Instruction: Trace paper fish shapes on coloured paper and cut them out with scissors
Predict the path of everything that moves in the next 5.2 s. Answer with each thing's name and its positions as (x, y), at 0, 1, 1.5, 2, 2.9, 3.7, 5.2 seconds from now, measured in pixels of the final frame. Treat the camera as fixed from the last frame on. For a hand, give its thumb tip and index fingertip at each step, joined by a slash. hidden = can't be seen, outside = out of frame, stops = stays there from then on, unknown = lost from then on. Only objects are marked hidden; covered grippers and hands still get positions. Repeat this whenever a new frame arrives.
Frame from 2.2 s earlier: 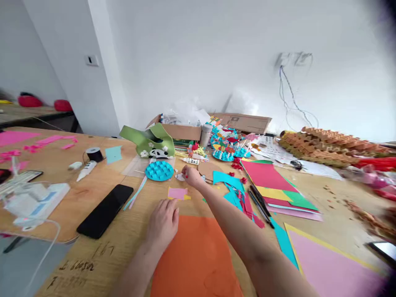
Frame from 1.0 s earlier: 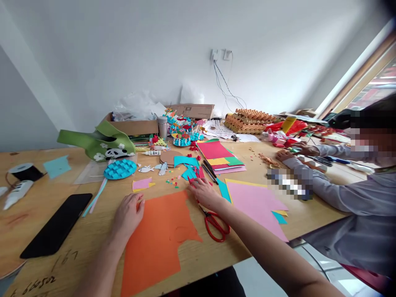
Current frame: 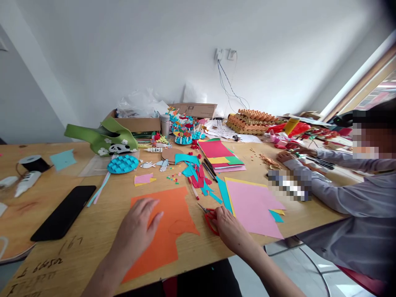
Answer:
large orange paper sheet: (165, 228) (165, 229) (175, 234) (176, 202) (139, 165) (140, 171) (149, 173)
red-handled scissors: (210, 217) (215, 232) (212, 217) (224, 212) (180, 226) (170, 202) (172, 202)
left hand: (159, 212)/(158, 201) (137, 277)/(153, 261) unknown
right hand: (215, 216)/(216, 222) (210, 218)/(209, 232) (198, 217)/(203, 220) (207, 205)/(211, 206) (171, 221)/(173, 227) (162, 198)/(167, 207) (160, 199)/(169, 206)

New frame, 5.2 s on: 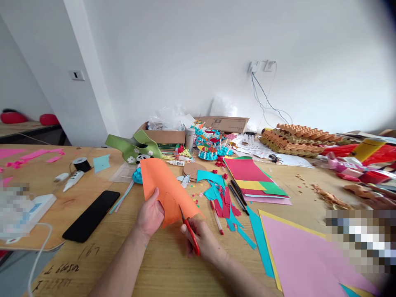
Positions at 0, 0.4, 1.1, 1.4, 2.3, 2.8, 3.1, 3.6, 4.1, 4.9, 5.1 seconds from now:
large orange paper sheet: (168, 190) (169, 190) (170, 192) (170, 192) (171, 193) (172, 193) (172, 193) (168, 192) (171, 193) (171, 194) (174, 195)
red-handled scissors: (190, 232) (190, 232) (192, 230) (192, 230) (193, 230) (194, 231) (194, 231) (197, 243) (197, 233) stops
left hand: (160, 188)/(164, 179) (161, 189)/(164, 179) (163, 190)/(168, 182) (165, 191)/(171, 184) (167, 192)/(173, 185) (169, 192)/(174, 187) (169, 191)/(173, 184) (162, 189)/(166, 181) (166, 191)/(171, 184) (168, 192)/(174, 186) (170, 194)/(175, 186)
right hand: (176, 226)/(185, 236) (178, 225)/(187, 239) (178, 223)/(185, 238) (179, 224)/(185, 239) (180, 222)/(183, 238) (183, 221)/(184, 242) (184, 220)/(187, 241) (184, 239)/(192, 257) (186, 223)/(190, 243) stops

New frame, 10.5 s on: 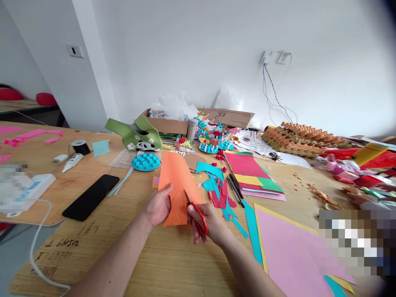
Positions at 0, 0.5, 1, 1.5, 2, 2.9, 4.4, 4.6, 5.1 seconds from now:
large orange paper sheet: (178, 186) (181, 188) (184, 199) (187, 207) (186, 207) (184, 210) (186, 219) (186, 220) (183, 226)
red-handled scissors: (196, 214) (199, 215) (204, 220) (207, 224) (206, 224) (208, 226) (207, 232) stops
left hand: (176, 185)/(184, 179) (175, 185)/(185, 182) (176, 189)/(187, 186) (178, 195)/(189, 192) (178, 195)/(189, 194) (179, 215)/(189, 195) (180, 202)/(188, 196) (180, 201)/(188, 196) (179, 226)/(192, 201)
right hand: (188, 204)/(189, 222) (188, 208)/(191, 227) (191, 214)/(200, 234) (192, 222)/(204, 240) (193, 217)/(204, 242) (192, 220)/(204, 243) (189, 228)/(204, 246) stops

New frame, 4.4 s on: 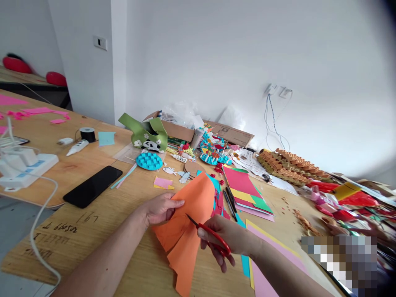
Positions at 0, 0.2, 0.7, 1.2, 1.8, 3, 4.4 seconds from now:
large orange paper sheet: (189, 221) (189, 223) (187, 228) (187, 231) (187, 233) (188, 245) (193, 241)
red-handled scissors: (210, 236) (209, 236) (210, 237) (210, 238) (210, 238) (206, 239) (217, 244)
left hand: (186, 204)/(192, 200) (186, 204)/(192, 200) (185, 226)/(197, 205) (184, 230)/(197, 213) (184, 231)/(196, 215) (189, 209)/(182, 213) (186, 201)/(185, 204)
right hand: (195, 230)/(204, 249) (195, 231)/(204, 250) (195, 231)/(204, 249) (191, 237)/(204, 251) (191, 239)/(205, 251) (192, 240)/(208, 248) (202, 245)/(219, 253)

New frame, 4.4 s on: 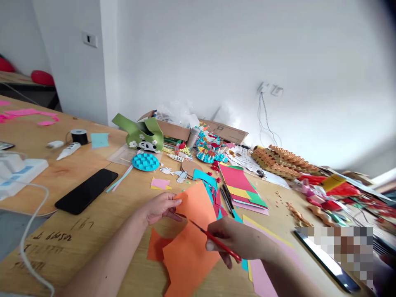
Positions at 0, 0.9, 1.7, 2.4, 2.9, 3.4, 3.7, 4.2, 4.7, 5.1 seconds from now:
large orange paper sheet: (193, 241) (197, 191) (212, 193) outside (289, 256) (272, 254) stops
red-handled scissors: (217, 243) (216, 252) (218, 256) (220, 260) (220, 260) (220, 260) (220, 260) (220, 260) (220, 260) hidden
small orange paper cutout: (158, 246) (158, 246) (158, 246) (158, 246) (158, 246) (161, 247) (162, 248) (170, 204) (160, 173) (161, 179)
left hand: (185, 201)/(184, 204) (167, 183)/(176, 175) (173, 184)/(177, 181) (190, 202)/(191, 200) (187, 198)/(188, 196) (180, 188)/(181, 185) (148, 171)/(147, 168) (135, 177)/(131, 172) (161, 174)/(159, 175) (162, 184)/(164, 182)
right hand: (202, 245)/(218, 251) (217, 261)/(213, 265) (209, 220)/(204, 217) outside (266, 252)/(266, 259) (171, 254)/(176, 241) (170, 254)/(174, 243) (176, 206)/(180, 203) (164, 172)/(169, 174) (172, 163)/(170, 167)

